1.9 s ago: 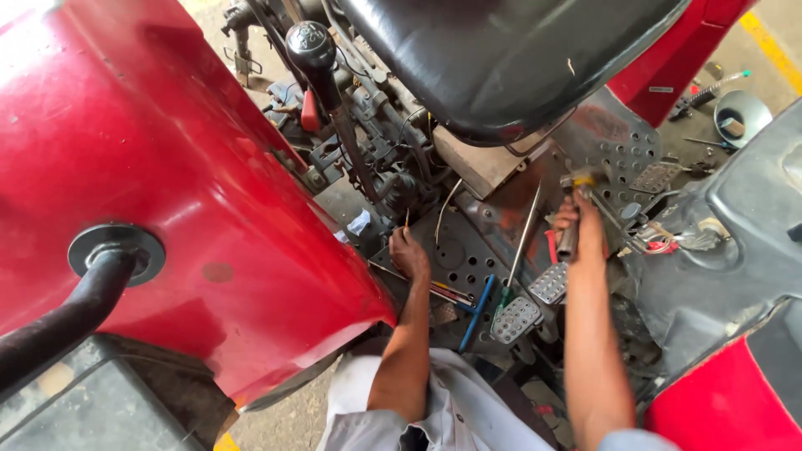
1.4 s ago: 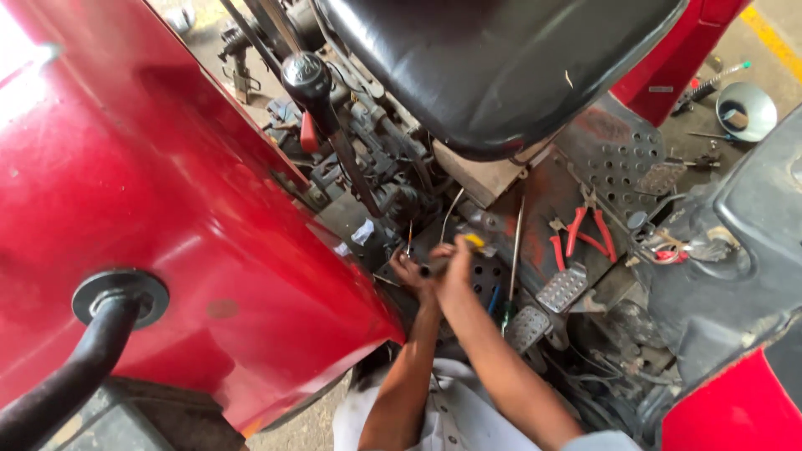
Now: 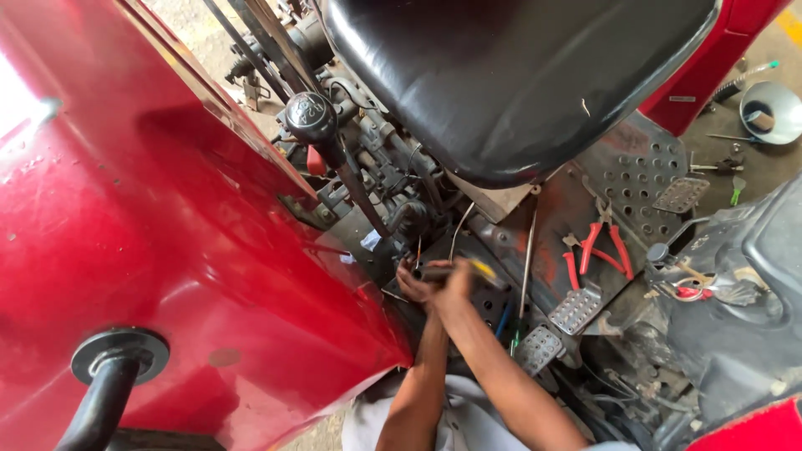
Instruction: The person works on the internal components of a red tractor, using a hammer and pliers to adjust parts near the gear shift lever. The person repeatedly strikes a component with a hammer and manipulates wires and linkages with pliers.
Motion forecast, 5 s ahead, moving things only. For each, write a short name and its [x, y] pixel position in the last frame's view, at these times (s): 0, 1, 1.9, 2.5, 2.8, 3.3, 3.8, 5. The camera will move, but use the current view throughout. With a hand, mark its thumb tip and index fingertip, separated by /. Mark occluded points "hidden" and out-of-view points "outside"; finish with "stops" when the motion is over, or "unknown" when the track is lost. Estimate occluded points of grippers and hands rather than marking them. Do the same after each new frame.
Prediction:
hammer with metal handle and yellow collar: [459, 272] [485, 280] [495, 293] [435, 267] [480, 285] [522, 278] [552, 226] [536, 232]
small wrench with red marking: [419, 253] [419, 253] [419, 253] [419, 253] [419, 253] [419, 253] [414, 274] [401, 240]
left hand: [397, 267]/[404, 255] [422, 270]/[422, 265] [409, 274]/[406, 265] [404, 275]/[404, 265] [414, 271]/[410, 263] [442, 268]/[436, 268] [431, 258]/[425, 257] [425, 243]/[421, 238]
right hand: [465, 258]/[456, 265] [484, 267]/[473, 280] [497, 273]/[487, 287] [446, 257]/[440, 268] [484, 267]/[474, 281] [513, 274]/[510, 280] [541, 235]/[560, 225] [436, 250]/[442, 250]

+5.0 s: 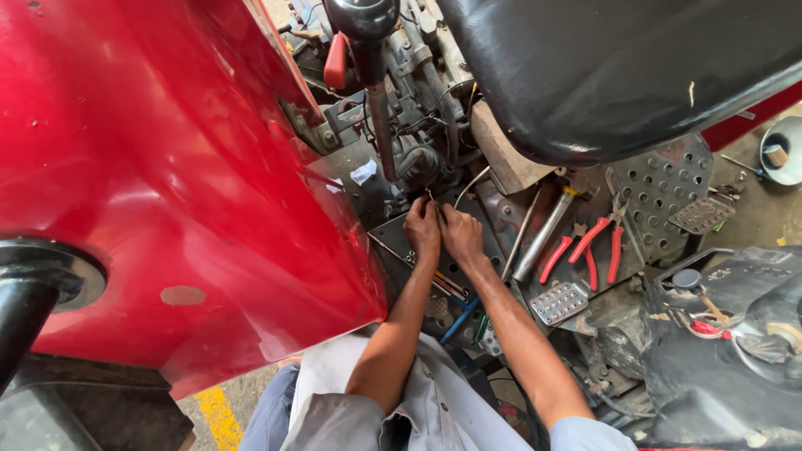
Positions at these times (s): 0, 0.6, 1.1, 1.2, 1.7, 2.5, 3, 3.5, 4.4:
hammer with metal handle and yellow collar: [549, 225] [549, 225] [549, 225] [549, 225] [549, 225] [549, 225] [556, 237] [465, 277] [459, 278]
small wrench with red marking: [432, 199] [428, 194] [430, 192] [429, 190] [433, 194] [440, 201] [448, 208] [445, 213] [442, 215]
right hand: [439, 212]/[445, 214] [433, 207]/[435, 201] [431, 199]/[437, 201] [432, 199]/[436, 198] [427, 201]/[432, 197] [441, 188]/[439, 197] [553, 216]/[574, 217] [459, 256]/[461, 275] [447, 264]/[446, 272]

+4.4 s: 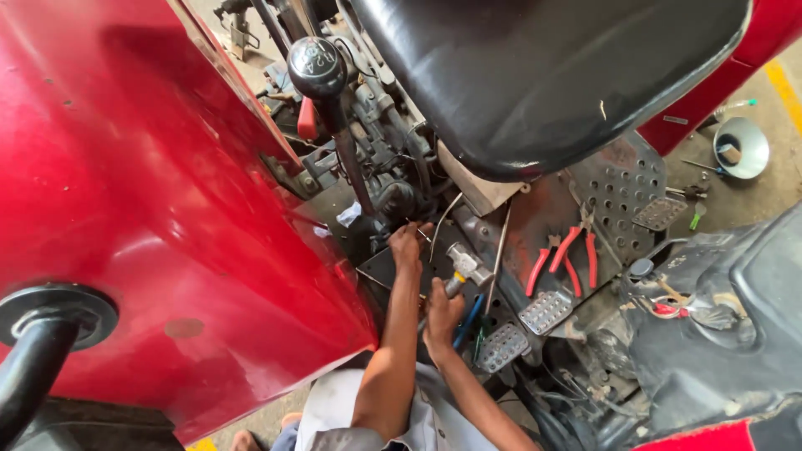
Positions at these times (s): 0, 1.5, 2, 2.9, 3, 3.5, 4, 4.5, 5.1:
hammer with metal handle and yellow collar: [449, 292] [448, 276] [459, 281] [455, 278] [455, 281] [447, 285] [516, 248] [507, 247] [509, 249]
left hand: [413, 222]/[422, 221] [412, 218]/[421, 219] [411, 216]/[420, 217] [408, 212]/[418, 215] [410, 213]/[420, 215] [408, 217]/[417, 217] [406, 227]/[405, 214] [409, 229]/[407, 214] [386, 205]/[369, 197]
right hand: [436, 280]/[436, 288] [436, 272]/[437, 279] [447, 270]/[446, 281] [446, 272]/[450, 280] [440, 273]/[444, 281] [439, 267]/[444, 278] [510, 231]/[516, 234] [500, 238]/[526, 226] [425, 210]/[404, 223]

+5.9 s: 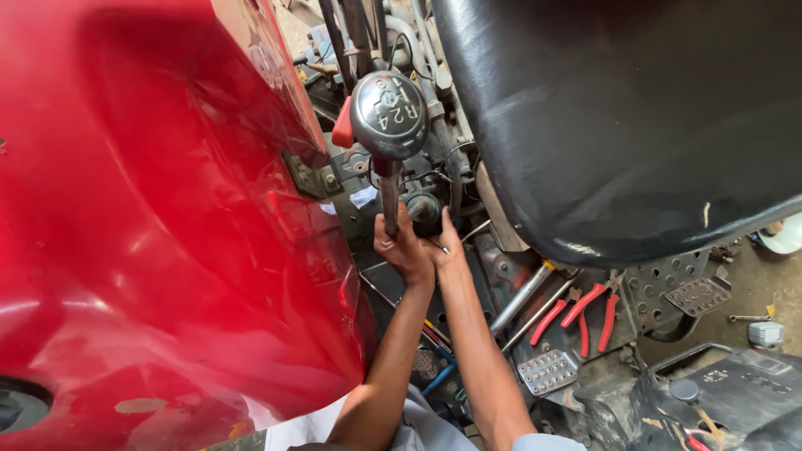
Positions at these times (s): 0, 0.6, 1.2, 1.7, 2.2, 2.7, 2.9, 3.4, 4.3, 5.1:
small wrench with red marking: [437, 246] [433, 225] [434, 250] hidden hidden hidden hidden hidden hidden hidden
left hand: [402, 207]/[403, 231] [402, 209]/[405, 220] [412, 234]/[426, 234] [405, 235]/[418, 234] [412, 238]/[424, 235] [393, 241]/[408, 231] [381, 243]/[390, 234] [375, 260]/[375, 249] [385, 274]/[382, 263] [383, 273]/[373, 259]
right hand: [445, 205]/[416, 209] [417, 211]/[417, 200] [427, 242]/[430, 236] [411, 253]/[414, 250] [416, 256]/[421, 256] [419, 236]/[413, 238] [416, 232]/[410, 237] [393, 237]/[386, 240] [402, 243]/[400, 244] [395, 238]/[389, 240]

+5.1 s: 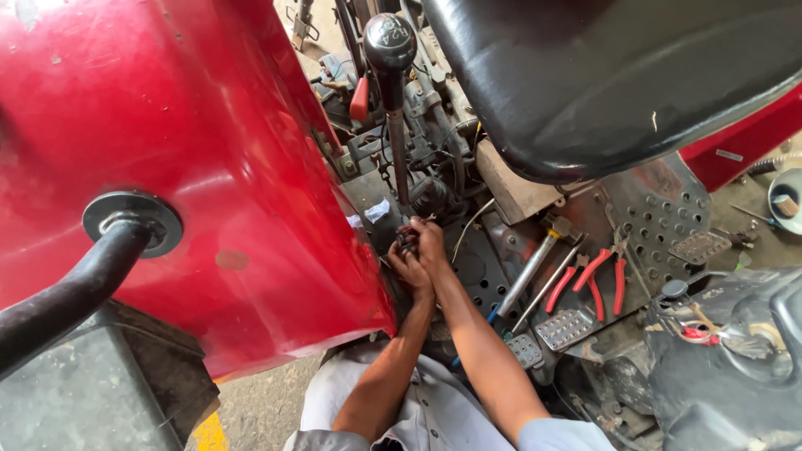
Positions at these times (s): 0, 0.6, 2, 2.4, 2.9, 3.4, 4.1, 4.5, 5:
small wrench with red marking: hidden hidden [441, 220] [440, 217] [440, 217] [441, 214] [442, 215] [449, 226] [458, 238]
left hand: [406, 248]/[396, 238] [403, 251]/[393, 240] [437, 228]/[439, 219] stops
right hand: [413, 217]/[408, 220] [412, 223]/[407, 228] [442, 223]/[449, 225] [439, 224]/[445, 221] [443, 222]/[447, 221] [442, 217]/[445, 218] stops

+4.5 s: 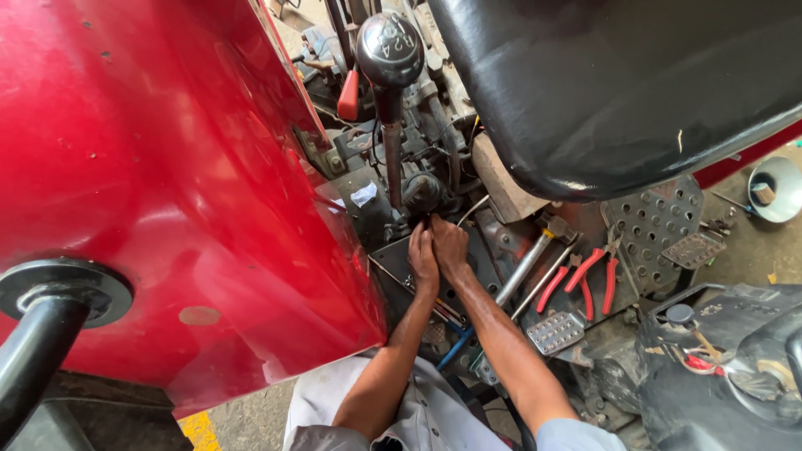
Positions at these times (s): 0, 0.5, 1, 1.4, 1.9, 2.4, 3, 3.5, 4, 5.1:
small wrench with red marking: [437, 230] [445, 243] [454, 255] [474, 279] [474, 279] hidden hidden hidden hidden hidden
small ring spanner: [449, 309] [449, 309] [449, 309] [439, 298] [428, 283] [439, 270] [432, 231] [431, 225] stops
left hand: [425, 231]/[423, 220] [423, 229]/[422, 219] [413, 239]/[413, 227] [401, 245]/[403, 233] [396, 250]/[398, 237] [411, 253]/[416, 241] [423, 232]/[421, 216] [431, 235]/[424, 215] [428, 233]/[422, 214] [415, 223]/[415, 213]
right hand: [427, 223]/[432, 222] [427, 220]/[432, 220] [458, 262]/[460, 258] [430, 302]/[434, 288] [427, 302]/[435, 293] [441, 277]/[438, 275] [437, 247]/[440, 242] [437, 241]/[438, 234] [437, 241]/[439, 238] [426, 235]/[432, 234]

